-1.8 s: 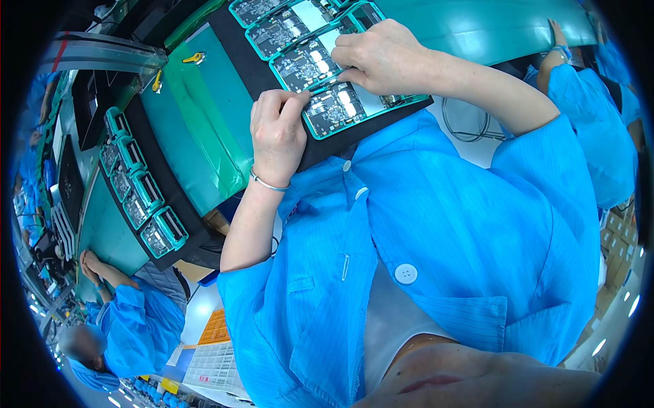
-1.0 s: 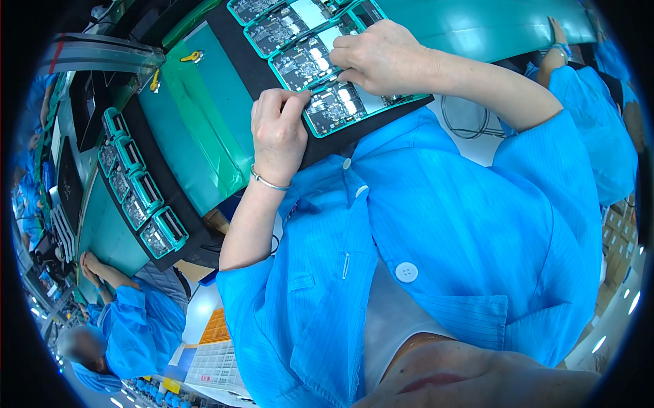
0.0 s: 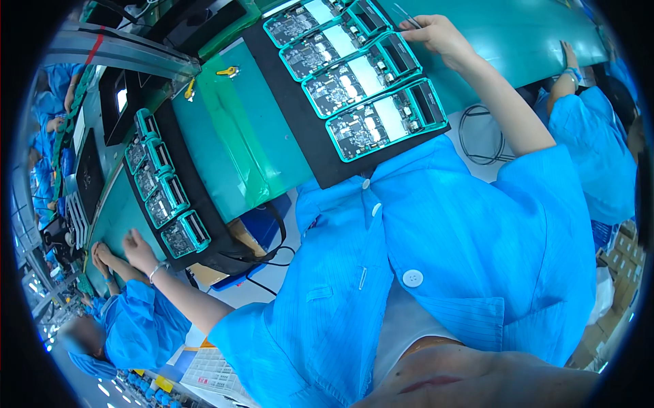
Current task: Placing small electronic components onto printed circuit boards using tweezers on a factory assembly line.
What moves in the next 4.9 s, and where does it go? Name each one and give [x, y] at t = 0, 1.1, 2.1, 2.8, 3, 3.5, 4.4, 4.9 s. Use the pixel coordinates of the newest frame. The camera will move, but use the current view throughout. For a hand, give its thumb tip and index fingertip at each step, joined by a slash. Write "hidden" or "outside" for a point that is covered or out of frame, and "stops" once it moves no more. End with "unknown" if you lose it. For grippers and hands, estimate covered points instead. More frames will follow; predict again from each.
black tray of four green-cased circuit boards: [342, 82] [466, 32] [180, 187] stops
black tray of four green-cased circuit boards: [167, 190] [192, 194] [182, 194] stops
black metal tweezers: [410, 19] hidden [234, 127] [148, 127] [149, 125] [154, 119] stops
small green stick tool: hidden [164, 236] [157, 184] hidden hidden hidden hidden hidden
left hand: [135, 227]/[130, 232] [170, 220]/[165, 215] [164, 180]/[157, 181] [143, 137]/[140, 135] [143, 138]/[141, 138] [145, 140]/[143, 139] stops
right hand: [401, 33]/[402, 30] [503, 23]/[510, 22] [221, 138]/[228, 141] [150, 126]/[154, 118] [149, 124]/[153, 115] [155, 118]/[161, 108] [157, 120]/[162, 110] [159, 123]/[162, 111]

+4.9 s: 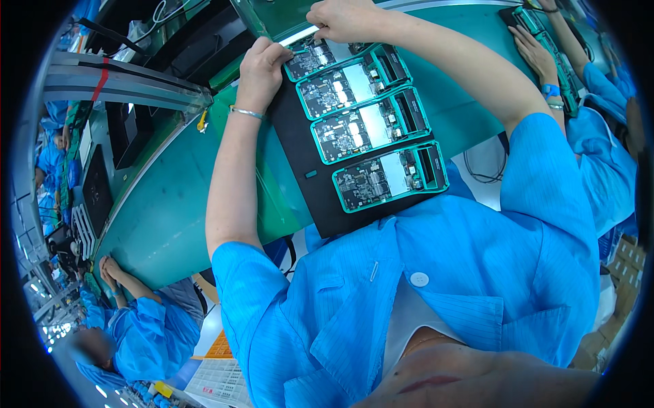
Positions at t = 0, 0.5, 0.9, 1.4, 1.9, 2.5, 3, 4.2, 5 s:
black metal tweezers: [313, 32] [333, 62] [333, 66] [332, 66] [332, 67] [346, 70] [353, 101] stops
left hand: [288, 56]/[286, 55] [303, 85]/[303, 82] [304, 87]/[304, 86] [305, 87]/[305, 86] [304, 86]/[305, 84] [309, 99]/[310, 97] [322, 123]/[322, 120] stops
right hand: [321, 35]/[326, 26] [337, 61]/[350, 52] [338, 65]/[350, 54] [339, 62]/[344, 51] [342, 64]/[349, 55] [348, 73]/[359, 61] [360, 100]/[373, 89] [360, 99]/[366, 86] [361, 102]/[363, 87]

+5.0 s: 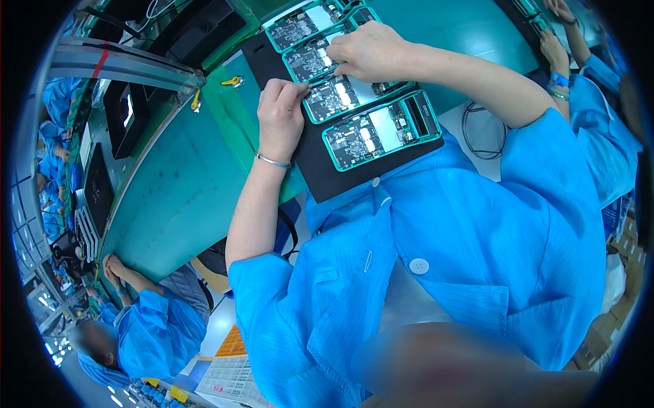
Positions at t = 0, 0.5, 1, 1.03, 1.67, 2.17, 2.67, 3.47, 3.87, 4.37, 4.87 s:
black tray of four green-cased circuit boards: [338, 85] [338, 85] [338, 85] [338, 85] [338, 85] [338, 85] [338, 85] [338, 85] [338, 85] [352, 74] [398, 76]
black metal tweezers: [331, 73] [332, 73] [333, 72] [332, 72] [333, 69] [358, 109] [358, 112] [359, 113] [358, 113] hidden hidden
left hand: [304, 92]/[304, 89] [304, 92]/[304, 90] [304, 92]/[305, 90] [304, 92]/[305, 90] [305, 97]/[310, 94] [324, 130]/[327, 125] [323, 138]/[331, 129] [324, 138]/[333, 128] [323, 137]/[334, 130] [290, 137]/[286, 101] [320, 143]/[309, 91]
right hand: [339, 71]/[341, 57] [339, 69]/[348, 58] [341, 70]/[348, 59] [341, 70]/[348, 59] [341, 70]/[345, 58] [367, 108]/[379, 96] [368, 112]/[373, 99] [368, 114]/[370, 102] [368, 114]/[370, 103] [373, 104]/[381, 89] [415, 174]/[435, 162]

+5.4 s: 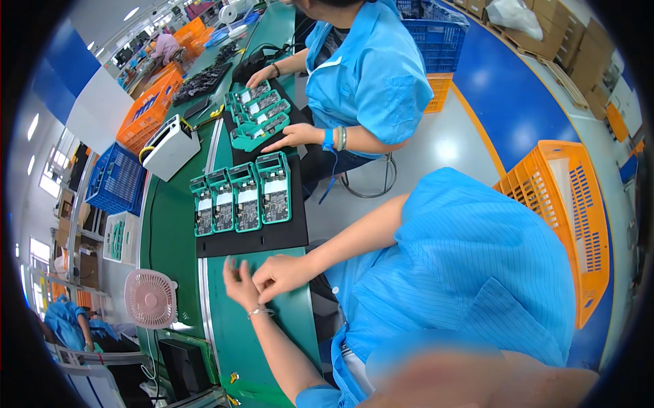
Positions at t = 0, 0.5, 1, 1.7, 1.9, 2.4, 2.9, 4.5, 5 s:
black metal tweezers: hidden [231, 317] [227, 328] [234, 347] [228, 336] [231, 335] [236, 335] [238, 348] [239, 347]
left hand: [241, 264]/[226, 258] outside outside outside unknown
right hand: [263, 302]/[271, 293] [231, 320]/[240, 310] [229, 334]/[236, 322] [235, 349]/[236, 334] [231, 347]/[234, 331] [229, 341]/[235, 330] [234, 342]/[238, 332] [237, 356]/[241, 342] [238, 355]/[242, 341]

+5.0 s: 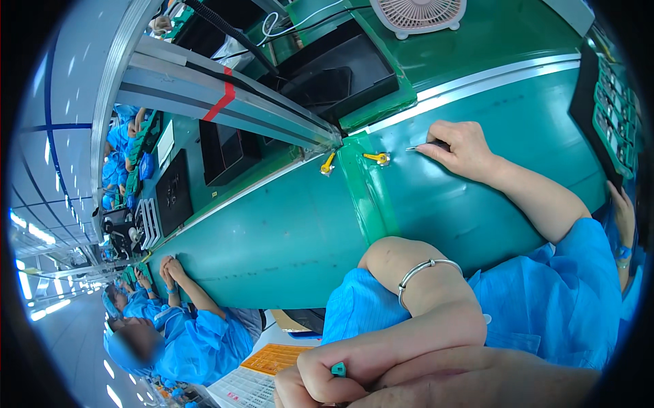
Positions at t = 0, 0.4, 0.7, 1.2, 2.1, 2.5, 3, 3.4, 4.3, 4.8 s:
left hand: [298, 382]/[291, 358] outside outside outside outside [326, 337]/[324, 348] [334, 381]/[344, 393] [324, 342]/[325, 353] outside outside

